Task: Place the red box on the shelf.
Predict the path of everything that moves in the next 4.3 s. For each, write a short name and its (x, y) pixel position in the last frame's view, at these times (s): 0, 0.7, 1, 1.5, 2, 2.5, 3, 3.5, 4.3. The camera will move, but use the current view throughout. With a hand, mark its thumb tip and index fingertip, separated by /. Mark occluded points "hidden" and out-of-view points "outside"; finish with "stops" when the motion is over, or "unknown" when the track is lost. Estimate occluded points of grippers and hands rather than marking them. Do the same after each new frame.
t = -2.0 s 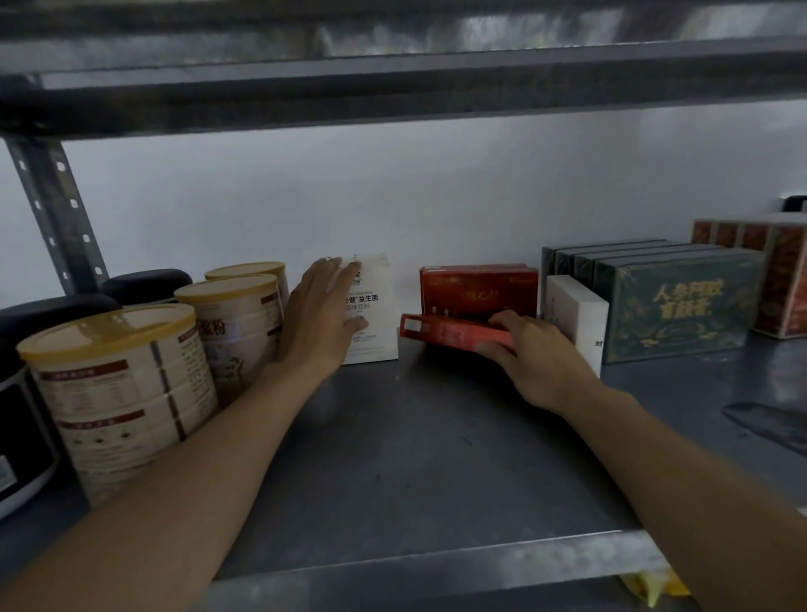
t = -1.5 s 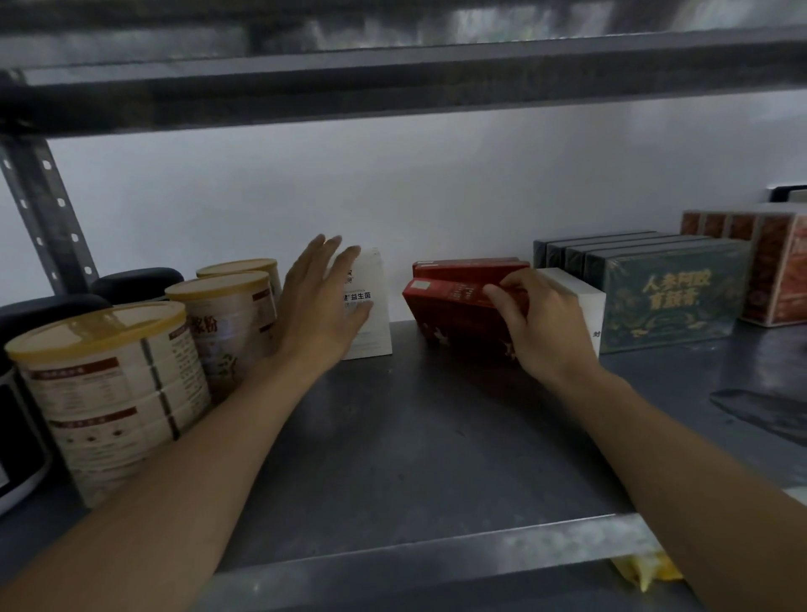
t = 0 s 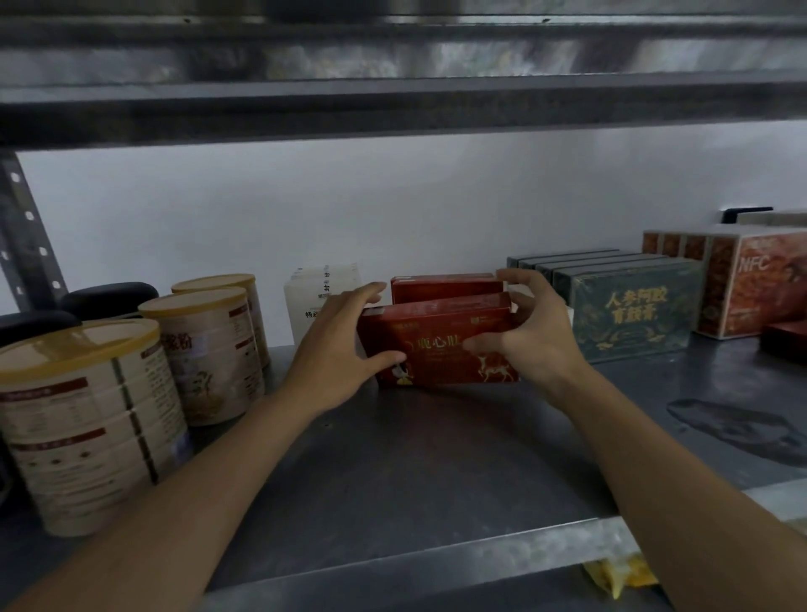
red box with gold deer: (440, 343) (444, 346) (446, 345) (450, 334) (446, 334) (449, 327) (446, 323) (444, 320) (442, 315)
left hand: (406, 351)/(383, 278) (412, 356)/(408, 301) (422, 352)/(424, 296) (447, 343)/(430, 279) (450, 350)/(436, 273) (440, 359)/(439, 283) (441, 333)/(424, 261) (446, 338)/(429, 277) (442, 329)/(421, 272)
right hand: (462, 346)/(495, 275) (462, 357)/(468, 296) (467, 358)/(456, 298) (466, 355)/(451, 283) (473, 338)/(443, 297) (478, 344)/(446, 297) (483, 338)/(452, 267) (487, 331)/(450, 278) (482, 319)/(467, 257)

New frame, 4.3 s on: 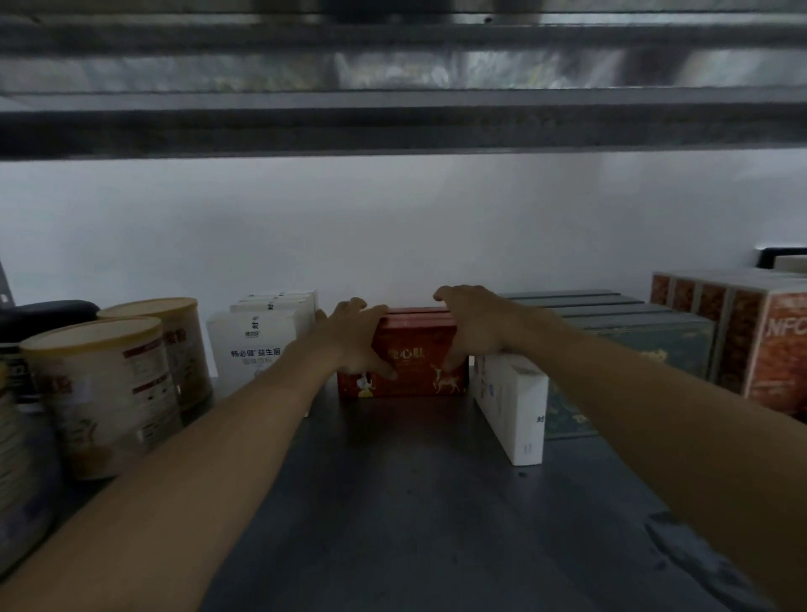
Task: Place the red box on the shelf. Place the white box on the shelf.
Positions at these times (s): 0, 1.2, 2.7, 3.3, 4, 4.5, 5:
red box with gold deer: (405, 358) (390, 352) (405, 352) stops
white probiotic box: (512, 404) (496, 384) (302, 401) (267, 383) (260, 377) stops
left hand: (400, 376)/(388, 306) (456, 402)/(446, 325) (294, 388)/(272, 330) (248, 380)/(220, 315) (237, 380)/(202, 313) (235, 392)/(201, 313) (233, 391)/(192, 319)
right hand: (442, 370)/(435, 294) (501, 391)/(506, 324) (425, 480)/(444, 430) (413, 479)/(435, 440) (370, 478)/(394, 444) (372, 479)/(399, 450) (374, 478)/(400, 450)

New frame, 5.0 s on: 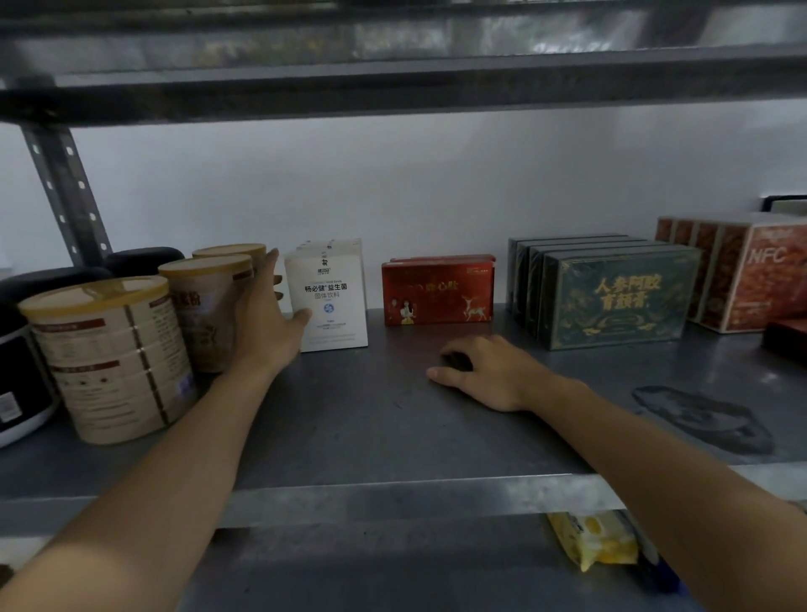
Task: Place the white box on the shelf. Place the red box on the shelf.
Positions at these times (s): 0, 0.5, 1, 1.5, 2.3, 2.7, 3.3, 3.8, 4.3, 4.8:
red box with gold deer: (788, 339) (788, 339) (788, 339) (788, 339) outside outside outside (538, 356) (432, 348) (445, 325)
red box with gold deer: outside outside outside outside outside outside outside (762, 303) (626, 290) (591, 272)
left hand: (309, 310)/(275, 253) (394, 299)/(368, 280) (601, 319)/(568, 307) (798, 335)/(742, 321) outside/(774, 323) outside (785, 340)/(755, 254) (482, 359)/(444, 286) (396, 355)/(372, 323) (415, 337)/(390, 308)
right hand: (426, 368)/(440, 356) (471, 326)/(493, 300) (645, 340)/(684, 309) outside outside outside outside (805, 299)/outside (674, 277)/(719, 235) (637, 258)/(681, 220)

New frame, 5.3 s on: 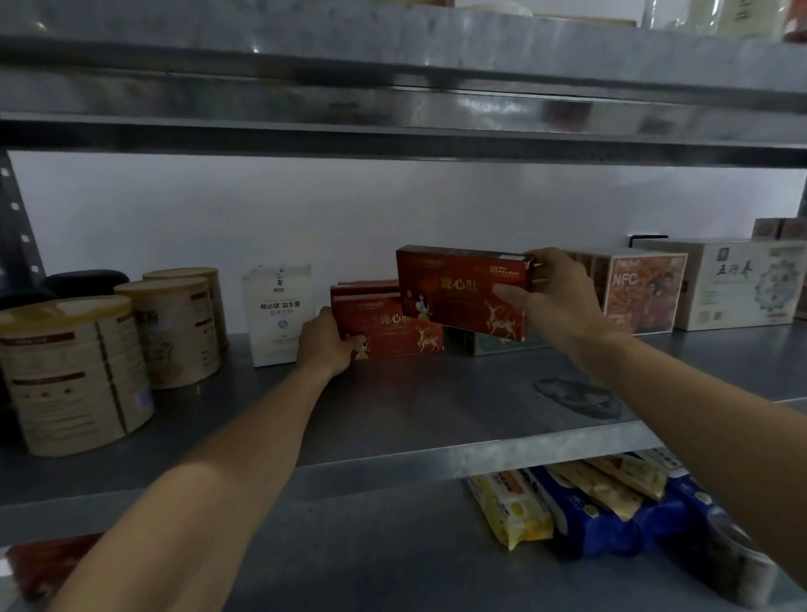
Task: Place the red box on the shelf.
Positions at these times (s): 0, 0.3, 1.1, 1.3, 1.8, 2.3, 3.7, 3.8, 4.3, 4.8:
red box with gold deer: (385, 327) (369, 325) (387, 292) (387, 292) (387, 292) (387, 292) hidden hidden hidden hidden
red box with gold deer: (463, 291) (453, 309) (393, 337) (393, 337) (392, 333) (389, 328) (385, 321) stops
left hand: (364, 337)/(341, 318) (358, 336)/(339, 319) (378, 357)/(325, 299) (374, 339)/(330, 281) (380, 364)/(367, 289) (374, 353)/(363, 284) (369, 349)/(356, 286) (370, 349)/(356, 285) stops
right hand: (494, 282)/(515, 258) (484, 302)/(501, 278) (414, 365)/(446, 297) (405, 360)/(453, 286) (408, 363)/(404, 283) (406, 355)/(401, 282) (397, 350)/(402, 286) stops

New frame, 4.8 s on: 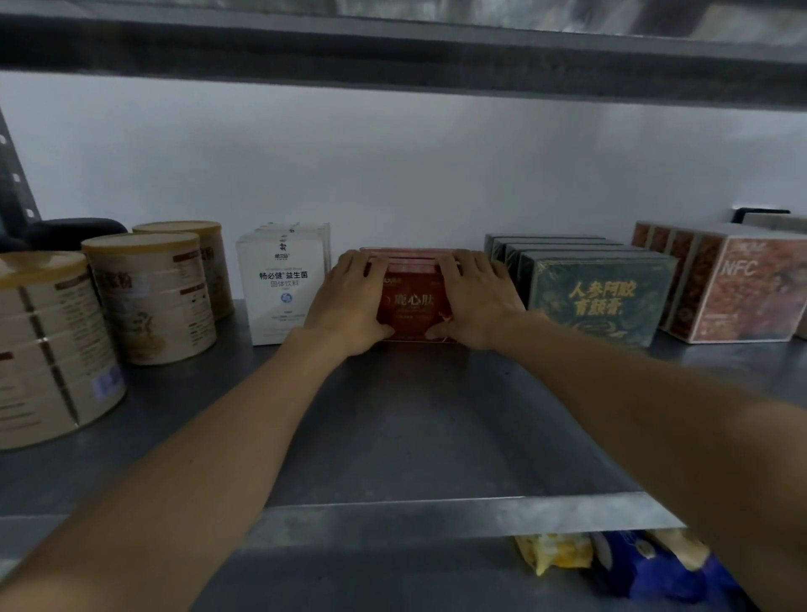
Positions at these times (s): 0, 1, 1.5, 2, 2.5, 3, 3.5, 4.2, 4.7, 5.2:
red box with gold deer: hidden hidden hidden hidden outside outside outside outside (376, 592) (385, 567)
left hand: (397, 331)/(383, 254) (549, 451)/(516, 351) outside outside outside outside (329, 597)/(321, 563) (361, 523)/(354, 488) (376, 501)/(371, 465) (387, 493)/(382, 458)
right hand: (424, 334)/(441, 257) (561, 474)/(577, 391) outside outside outside outside outside/(358, 591) (353, 576)/(368, 543) (359, 572)/(369, 542) (366, 571)/(373, 543)

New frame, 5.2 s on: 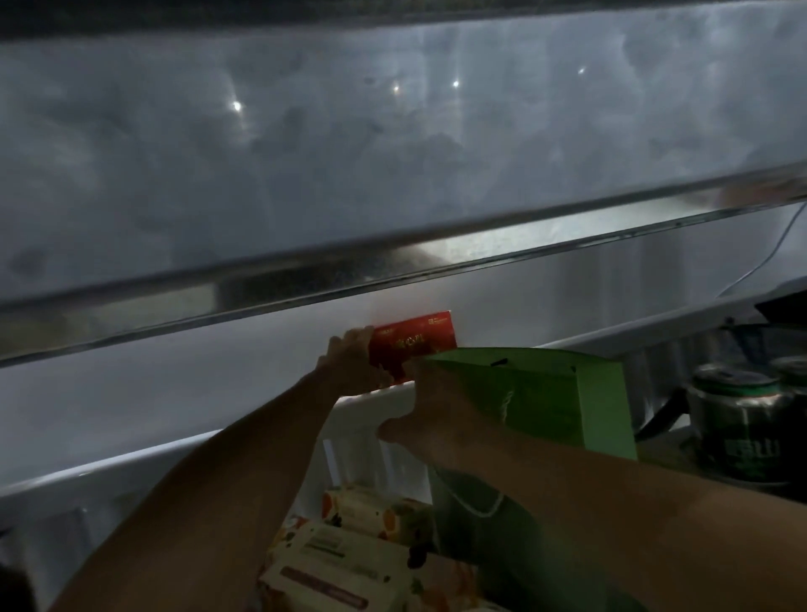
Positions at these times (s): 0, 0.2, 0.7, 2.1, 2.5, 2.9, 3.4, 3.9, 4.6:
red box with gold deer: (412, 343) (410, 346) (403, 360) hidden hidden hidden hidden hidden hidden
left hand: (397, 371)/(377, 331) (388, 374)/(367, 328) (368, 374)/(364, 355) unknown
right hand: (384, 428)/(385, 377) (380, 432)/(391, 377) (373, 455)/(376, 398) outside/(198, 454) unknown

